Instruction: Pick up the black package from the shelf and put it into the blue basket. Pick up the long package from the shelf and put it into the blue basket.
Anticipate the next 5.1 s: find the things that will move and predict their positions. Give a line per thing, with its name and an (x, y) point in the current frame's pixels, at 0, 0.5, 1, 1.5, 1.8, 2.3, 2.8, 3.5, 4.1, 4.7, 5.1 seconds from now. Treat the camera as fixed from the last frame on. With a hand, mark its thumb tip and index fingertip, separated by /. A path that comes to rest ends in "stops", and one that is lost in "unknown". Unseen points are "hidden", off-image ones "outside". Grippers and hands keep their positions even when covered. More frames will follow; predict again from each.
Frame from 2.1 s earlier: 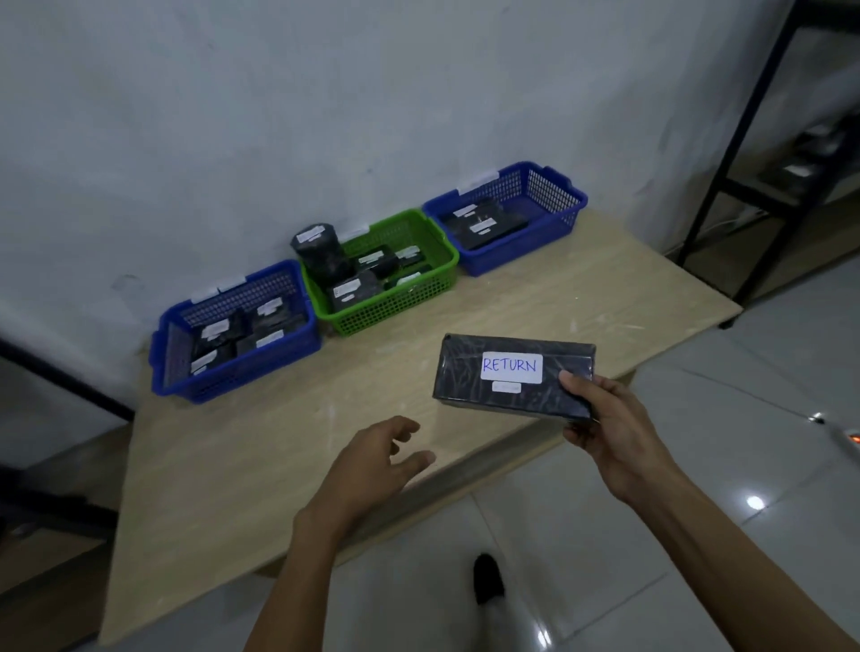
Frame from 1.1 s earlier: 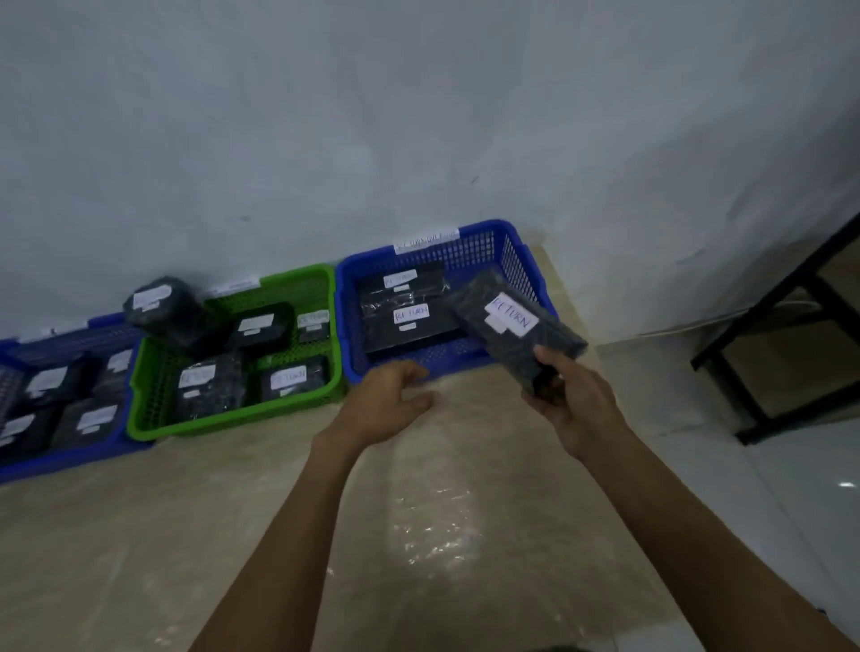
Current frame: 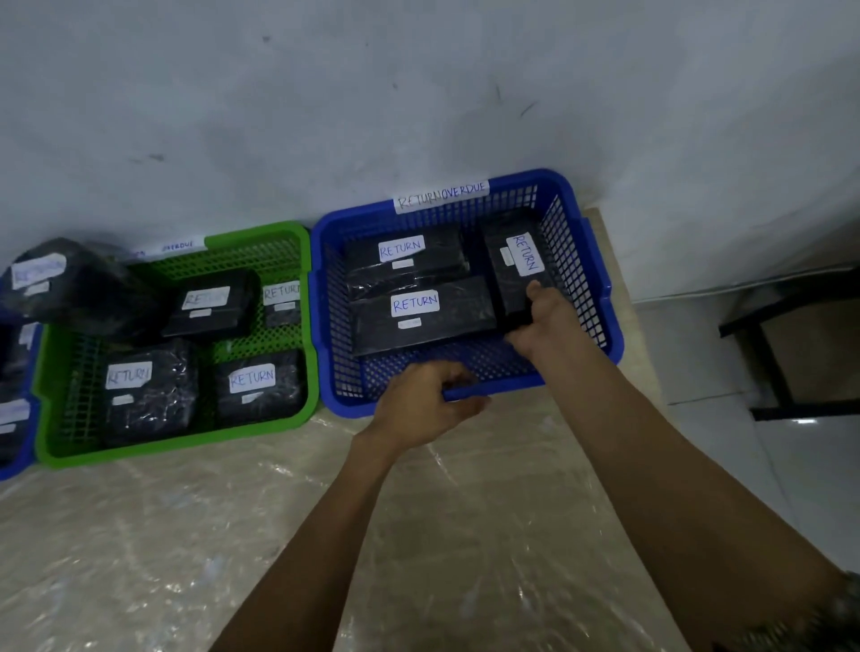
left hand: (488, 399)/(472, 395) (488, 399)/(467, 397) (490, 401)/(472, 394) (423, 581)/(398, 545) outside outside outside outside outside outside outside
right hand: (520, 279)/(513, 289) (498, 327)/(499, 296) (490, 326)/(495, 284) (478, 526)/(474, 500) outside outside outside outside outside outside outside

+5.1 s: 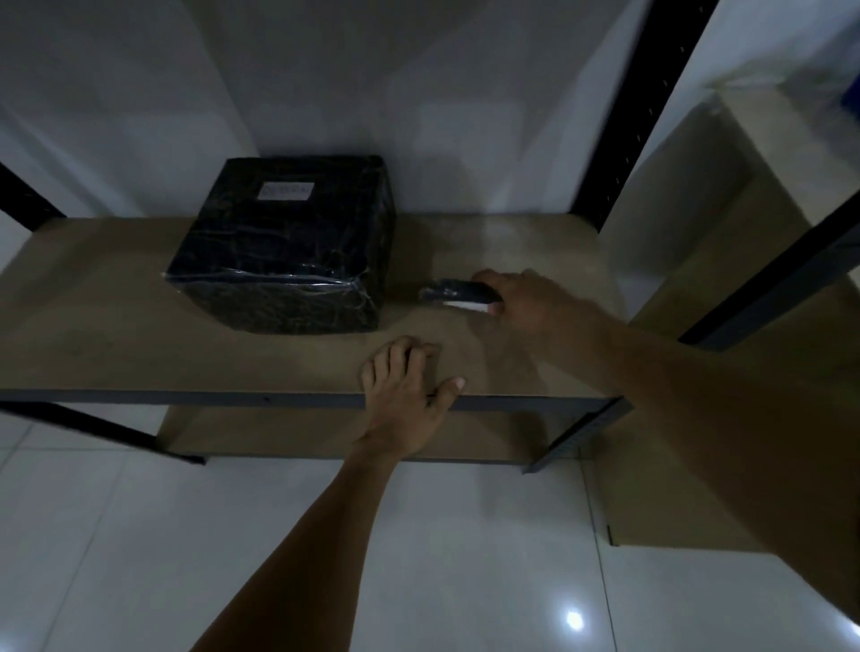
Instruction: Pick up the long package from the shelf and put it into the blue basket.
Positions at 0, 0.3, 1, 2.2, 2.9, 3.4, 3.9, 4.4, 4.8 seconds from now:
slim long black package: (466, 294) (478, 306) (536, 407) hidden hidden hidden hidden outside outside
left hand: (459, 377)/(433, 348) (458, 377)/(432, 348) (484, 470)/(462, 446) unknown
right hand: (488, 309)/(477, 281) (494, 291)/(478, 291) (519, 437)/(529, 435) unknown

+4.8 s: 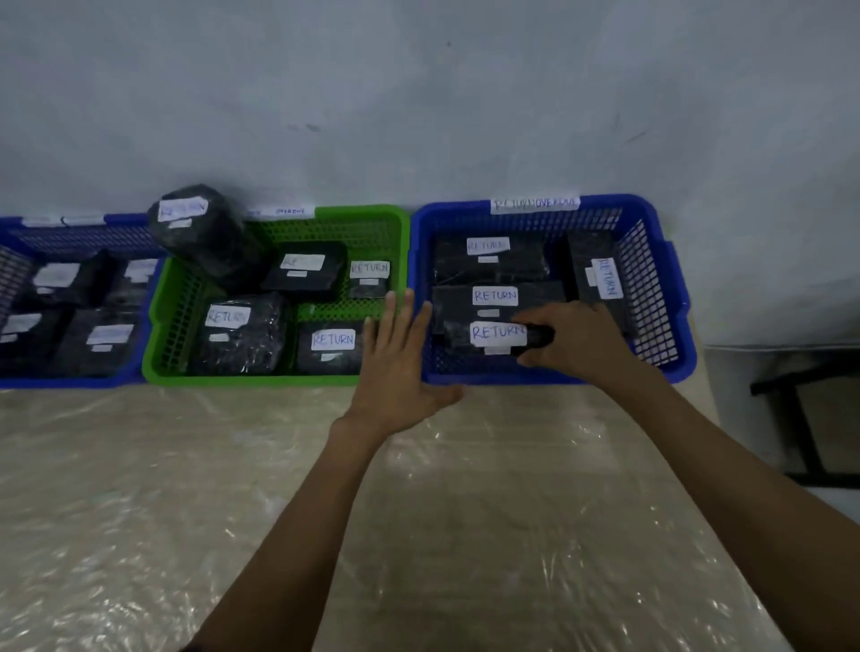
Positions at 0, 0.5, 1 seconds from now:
slim long black package: (499, 336) (479, 360) (478, 358)
right hand: (513, 358)/(513, 311) (496, 369)/(492, 347) (500, 360)/(490, 342)

